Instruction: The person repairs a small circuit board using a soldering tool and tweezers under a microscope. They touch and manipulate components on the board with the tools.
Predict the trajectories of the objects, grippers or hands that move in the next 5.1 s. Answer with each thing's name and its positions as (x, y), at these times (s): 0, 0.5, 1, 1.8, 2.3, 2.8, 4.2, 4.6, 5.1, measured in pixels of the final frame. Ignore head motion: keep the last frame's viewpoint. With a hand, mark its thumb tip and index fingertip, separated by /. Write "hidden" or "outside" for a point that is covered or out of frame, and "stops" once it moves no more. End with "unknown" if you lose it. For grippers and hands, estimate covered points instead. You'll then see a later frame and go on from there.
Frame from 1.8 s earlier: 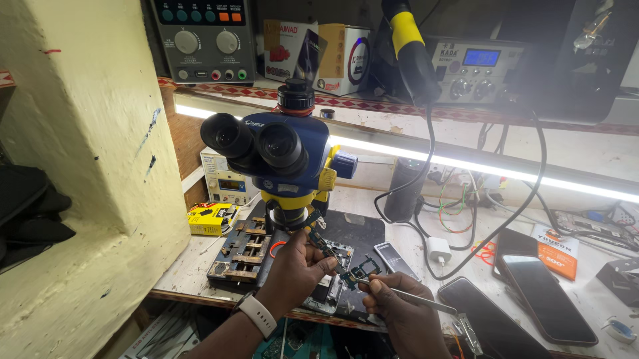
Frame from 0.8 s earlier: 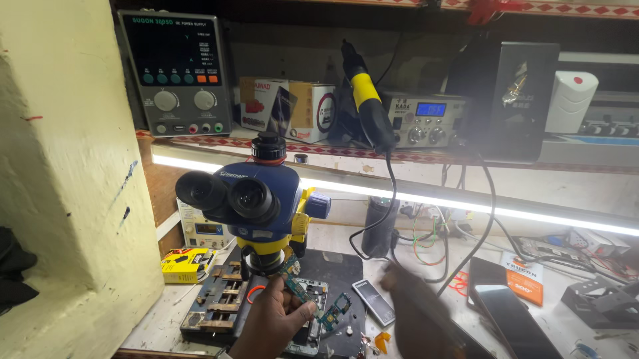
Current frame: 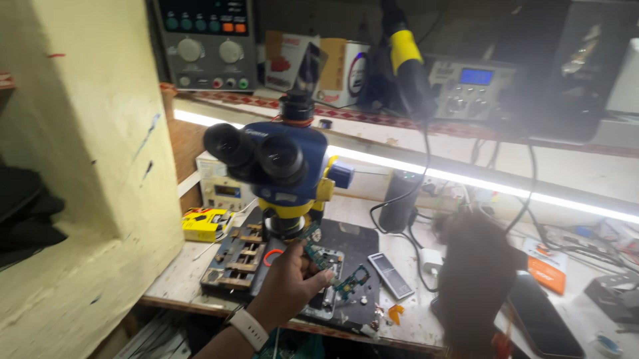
green L-shaped circuit board: (330, 269) (329, 272) (328, 273) (330, 273) (364, 276) (325, 268) (329, 279) stops
metal tweezers: (443, 218) (383, 309) (395, 314) (394, 311) (451, 318) (360, 315) (387, 326) (389, 328) (389, 318)
left hand: (329, 274)/(315, 242) (331, 274)/(319, 241) (325, 273)/(319, 246) (327, 274)/(317, 252) (357, 275)/(349, 253) (325, 267)/(322, 257) (322, 266)/(324, 264) (326, 269)/(327, 268) (327, 270)/(330, 267)
right hand: (452, 228)/(442, 226) (360, 296)/(367, 290) (360, 300)/(365, 293) (359, 296)/(361, 297) (404, 305)/(402, 306) (337, 293)/(344, 283) (375, 298)/(382, 285) (356, 306)/(361, 301) (358, 304)/(361, 302)

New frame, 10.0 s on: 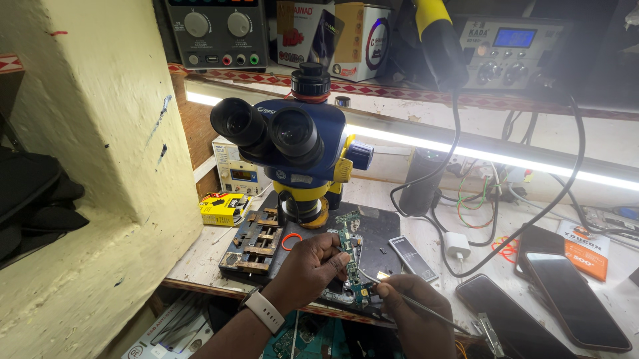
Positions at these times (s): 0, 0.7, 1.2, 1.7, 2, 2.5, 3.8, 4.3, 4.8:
metal tweezers: (413, 302) (412, 302) (411, 301) (418, 303) (421, 251) (395, 224) (381, 237) (378, 234) (373, 232)
right hand: (381, 288)/(382, 287) (380, 289)/(382, 289) (380, 289)/(382, 290) (387, 285)/(385, 284) (382, 239)/(385, 229) (363, 224)/(366, 212) (387, 226)/(375, 215) (377, 224)/(372, 215) (379, 223)/(366, 216)

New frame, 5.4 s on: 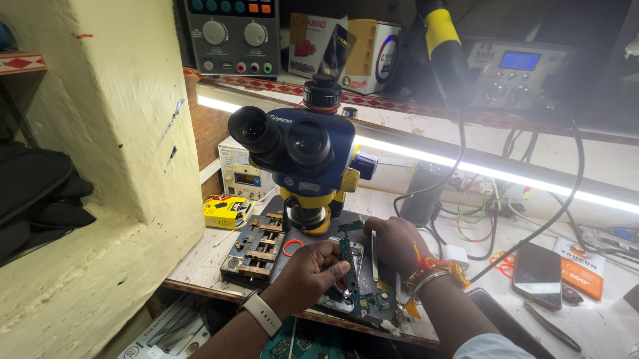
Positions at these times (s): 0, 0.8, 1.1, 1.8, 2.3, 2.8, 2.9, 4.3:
green L-shaped circuit board: (350, 272) (350, 270) (350, 269) (349, 271) (350, 276) (363, 262) (362, 261) (348, 253)
metal tweezers: (374, 251) (377, 250) (381, 251) (428, 270) (429, 311) (436, 308) (435, 306) (426, 307)
left hand: (347, 266)/(349, 267) (346, 263)/(346, 264) (346, 263)/(345, 265) (345, 263)/(343, 266) (344, 261)/(346, 252) (366, 303)/(338, 217) (366, 308)/(353, 227) (362, 296)/(362, 262)
right hand: (380, 239)/(368, 231) (380, 233)/(370, 229) (385, 233)/(375, 228) (398, 261)/(404, 266) (393, 298)/(391, 285) (397, 287)/(398, 286) (393, 286)/(394, 284) (393, 297)/(395, 289)

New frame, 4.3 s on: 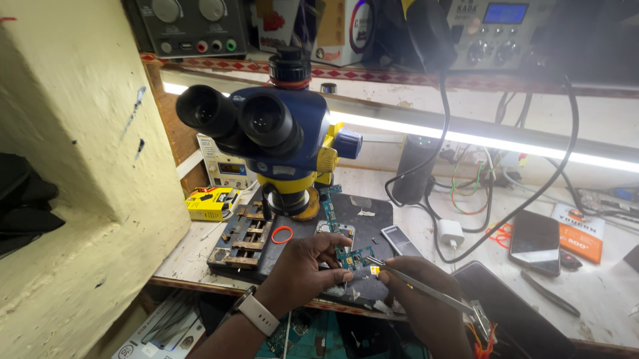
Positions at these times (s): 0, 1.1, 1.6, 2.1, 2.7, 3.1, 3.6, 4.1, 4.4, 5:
metal tweezers: (419, 285) (409, 296) (409, 297) (408, 291) (408, 301) (404, 300) stops
right hand: (385, 278)/(387, 270) (380, 293)/(380, 282) (377, 294)/(377, 283) (381, 290)/(380, 273) (377, 283)/(377, 271) (374, 284)/(373, 273) stops

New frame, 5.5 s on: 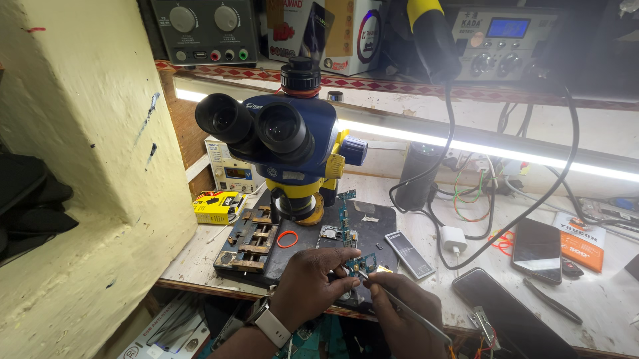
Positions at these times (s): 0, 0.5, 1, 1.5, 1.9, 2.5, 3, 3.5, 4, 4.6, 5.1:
metal tweezers: (404, 307) (404, 307) (407, 308) (407, 308) (405, 307) (406, 306) (411, 306) (413, 297) (408, 300) stops
left hand: (360, 284)/(361, 253) (359, 283)/(359, 251) (360, 286)/(360, 252) (361, 286)/(360, 252) (360, 286)/(360, 252) (360, 285)/(361, 251) (360, 285)/(360, 251) (352, 279)/(360, 249) (353, 282)/(358, 249) (355, 283)/(357, 240) (355, 283)/(355, 238)

